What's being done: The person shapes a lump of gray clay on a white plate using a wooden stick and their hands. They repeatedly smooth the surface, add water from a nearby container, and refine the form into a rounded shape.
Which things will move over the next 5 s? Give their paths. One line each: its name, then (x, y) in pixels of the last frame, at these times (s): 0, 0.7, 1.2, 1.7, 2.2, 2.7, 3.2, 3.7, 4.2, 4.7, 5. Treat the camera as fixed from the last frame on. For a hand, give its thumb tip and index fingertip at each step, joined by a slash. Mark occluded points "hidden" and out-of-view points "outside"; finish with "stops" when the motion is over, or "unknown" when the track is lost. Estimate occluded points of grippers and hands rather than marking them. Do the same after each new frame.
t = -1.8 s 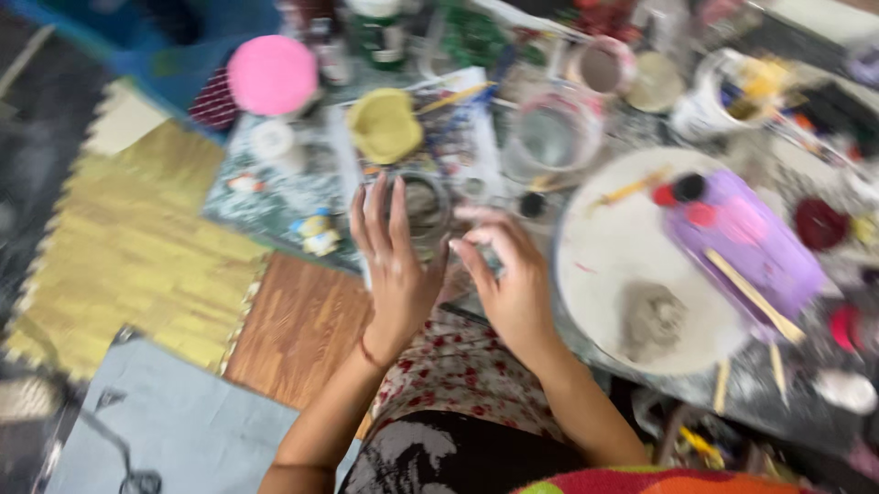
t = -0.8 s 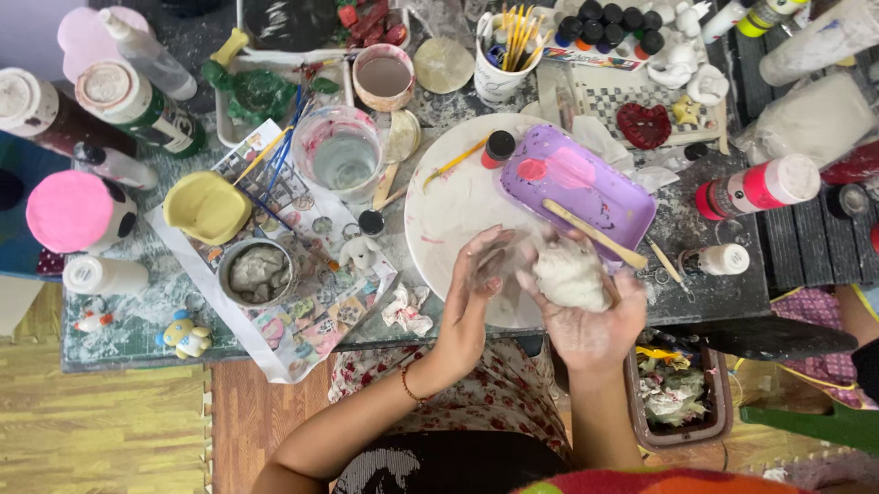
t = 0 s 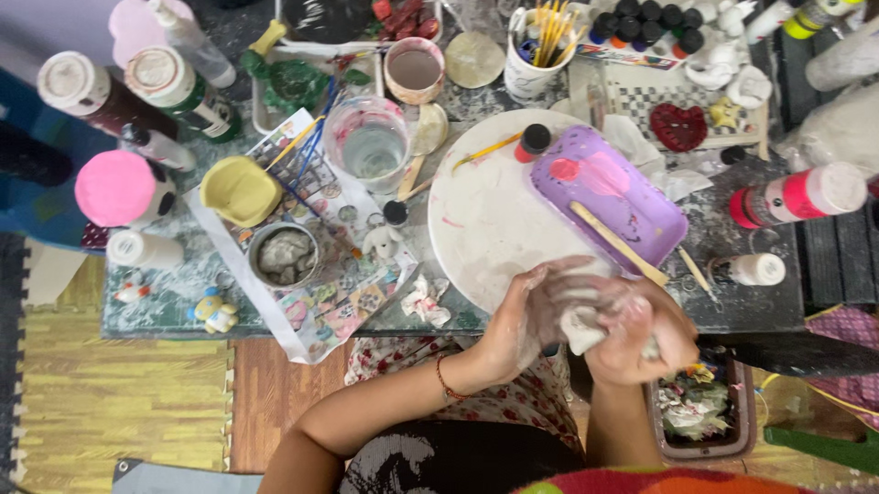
large lump of gray clay: (588, 329) (524, 275) (485, 290) (491, 307) (534, 317) (542, 306) (528, 311) (469, 287) (497, 310) (560, 271) (583, 278)
left hand: (541, 268)/(591, 263) (482, 228)/(543, 233) (481, 219)/(489, 275) (467, 265)/(503, 288) (489, 288)/(455, 200) (473, 289)/(514, 216) (522, 304)/(508, 233) (418, 244)/(473, 263) (465, 276)/(497, 286) (611, 389)/(568, 254) (458, 267)/(461, 191)
right hand: (637, 307)/(625, 307) (515, 360)/(520, 290) (585, 353)/(575, 273) (549, 336)/(536, 272) (569, 354)/(534, 282) (641, 272)/(572, 299) (615, 315)/(534, 290) (582, 344)/(586, 224) (514, 313)/(519, 247) (599, 252)/(584, 226) (638, 259)/(612, 245)

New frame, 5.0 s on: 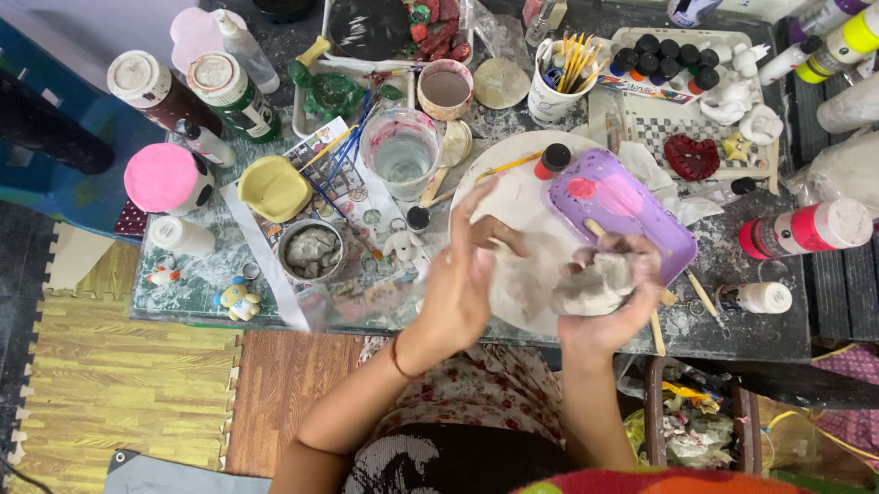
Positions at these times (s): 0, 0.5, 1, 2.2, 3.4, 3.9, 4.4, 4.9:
large lump of gray clay: (595, 285) (562, 314) (501, 275) (514, 315) hidden (518, 262) stops
smaller piece of gray clay: hidden hidden hidden hidden (619, 273) (426, 279) (382, 295) (339, 310)
left hand: (481, 262)/(484, 195) (539, 255)/(589, 275) (490, 232)/(525, 216) (524, 338)/(553, 306) (561, 270)/(543, 211) (403, 236)/(452, 216) (329, 280)/(349, 327) (259, 315)/(295, 342)
right hand: (648, 271)/(624, 256) (565, 329)/(564, 297) (531, 342)/(549, 266) (536, 271)/(530, 277) (691, 249)/(623, 224) (436, 328)/(424, 252) (379, 312)/(385, 282) (316, 287)/(310, 264)

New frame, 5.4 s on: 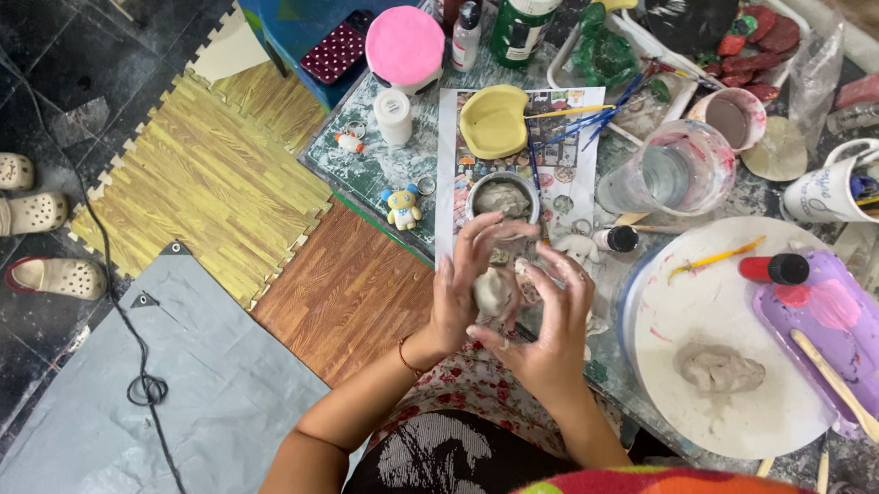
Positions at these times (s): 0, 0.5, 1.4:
smaller piece of gray clay: (494, 292) (537, 292) (583, 314)
left hand: (445, 255)/(499, 213) (509, 315)/(520, 230) (571, 338)/(587, 264)
right hand: (471, 331)/(531, 267) (531, 309)/(542, 290) (584, 323)/(588, 299)

